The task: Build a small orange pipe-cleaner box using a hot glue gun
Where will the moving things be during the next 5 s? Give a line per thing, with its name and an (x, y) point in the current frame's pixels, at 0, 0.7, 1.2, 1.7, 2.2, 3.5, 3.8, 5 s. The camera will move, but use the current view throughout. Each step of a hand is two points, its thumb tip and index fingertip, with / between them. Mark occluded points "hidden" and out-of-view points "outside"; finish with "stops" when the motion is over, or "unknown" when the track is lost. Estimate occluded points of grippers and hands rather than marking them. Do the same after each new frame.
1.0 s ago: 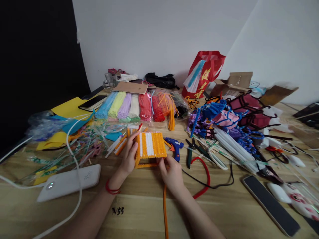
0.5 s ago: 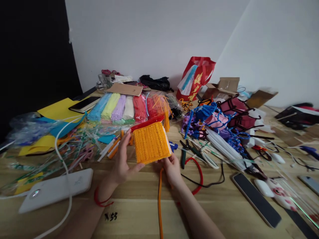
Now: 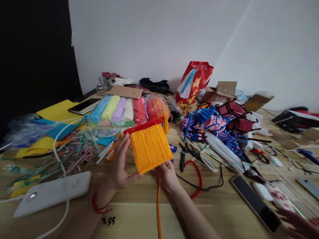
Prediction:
orange pipe-cleaner box: (150, 147) (154, 154) (141, 150) (135, 163) (144, 165) stops
right hand: (156, 160)/(153, 158) (162, 155)/(157, 148) (151, 163)/(148, 163) (149, 191)/(154, 196) (160, 162)/(157, 162) (158, 162)/(158, 166) (156, 161)/(155, 165) (156, 158)/(153, 161)

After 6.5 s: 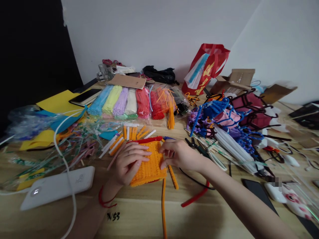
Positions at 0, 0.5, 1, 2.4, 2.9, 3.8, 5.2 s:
right hand: (160, 169)/(161, 157) (160, 168)/(160, 155) (160, 169)/(159, 156) (159, 186)/(161, 163) (160, 186)/(160, 158) (161, 185)/(157, 157) (160, 182)/(158, 153)

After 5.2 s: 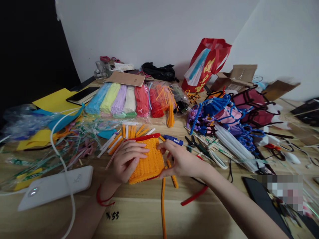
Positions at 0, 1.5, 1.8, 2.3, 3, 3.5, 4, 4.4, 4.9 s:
left hand: (139, 158)/(147, 159) (139, 158)/(146, 159) (139, 158)/(146, 159) (139, 157)/(146, 159) (139, 158)/(146, 159) (138, 158)/(146, 159) (138, 158)/(146, 159) (125, 151)/(135, 148) (131, 145)/(134, 140)
right hand: (158, 182)/(157, 152) (159, 180)/(154, 147) (158, 179)/(156, 149) (159, 178)/(155, 145) (159, 179)/(154, 141) (158, 180)/(154, 146) (158, 179)/(151, 141) (160, 160)/(155, 146) (155, 146)/(153, 151)

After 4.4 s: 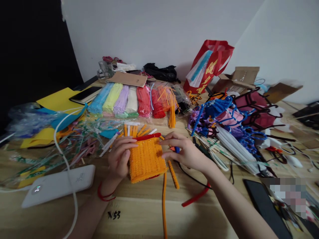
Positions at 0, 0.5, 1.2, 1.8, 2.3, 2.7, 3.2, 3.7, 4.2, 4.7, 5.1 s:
left hand: (128, 151)/(137, 149) (133, 145)/(137, 140) (134, 146)/(137, 141) (134, 146)/(138, 141) (135, 145)/(138, 141) (134, 146)/(138, 141) (134, 145)/(138, 142) (134, 145)/(139, 142) (134, 146)/(138, 142) (128, 141)/(135, 139) (127, 146)/(132, 139)
right hand: (162, 160)/(157, 146) (157, 147)/(155, 151) (156, 147)/(157, 152) (162, 154)/(160, 157) (161, 154)/(160, 159) (160, 153)/(158, 155) (161, 152)/(159, 155) (160, 151)/(159, 156) (163, 152)/(159, 153) (164, 174)/(165, 161) (162, 179)/(159, 161)

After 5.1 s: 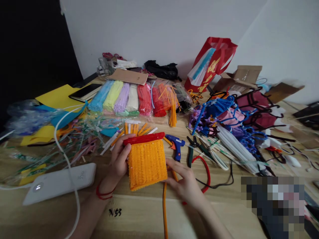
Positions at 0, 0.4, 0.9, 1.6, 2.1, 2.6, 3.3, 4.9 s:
orange pipe-cleaner box: (147, 162) (147, 162) (148, 161) (147, 158) (147, 155) (149, 153) (150, 148) (146, 151)
left hand: (129, 145)/(133, 138) (127, 149)/(130, 139) (126, 149)/(131, 138) (131, 147)/(132, 133) (133, 145)/(134, 133) (137, 146)/(132, 131) (137, 146)/(127, 127) (131, 137)/(135, 130)
right hand: (163, 178)/(160, 160) (164, 175)/(161, 159) (164, 175)/(161, 159) (147, 178)/(138, 168) (141, 161)/(139, 164) (203, 154)/(206, 149) (167, 155)/(160, 149) (159, 176)/(154, 174)

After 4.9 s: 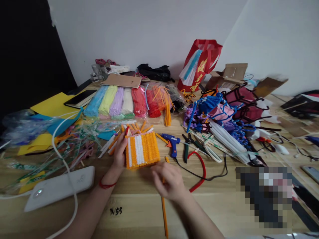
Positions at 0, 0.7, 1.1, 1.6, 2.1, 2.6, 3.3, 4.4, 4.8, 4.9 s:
orange pipe-cleaner box: (142, 150) (143, 150) (146, 148) (148, 148) (146, 150) (151, 149) stops
long orange pipe cleaner: (163, 205) (174, 202) (170, 195) (176, 186) (174, 178) (174, 175) (176, 160) (183, 162) (186, 167) (187, 167)
left hand: (127, 138)/(131, 131) (131, 149)/(127, 133) (150, 162)/(150, 144) (151, 162)/(149, 141) (130, 151)/(140, 144) (138, 152)/(146, 144) (139, 155)/(145, 150) (141, 165)/(145, 150) (141, 164)/(143, 151) (141, 163)/(143, 151)
right hand: (155, 172)/(150, 170) (166, 167)/(166, 170) (165, 160)/(166, 164) (165, 153)/(164, 149) (165, 153)/(164, 150) (173, 151)/(169, 150) (149, 165)/(139, 166) (153, 167)/(148, 164) (153, 166)/(146, 165) (155, 165)/(146, 164)

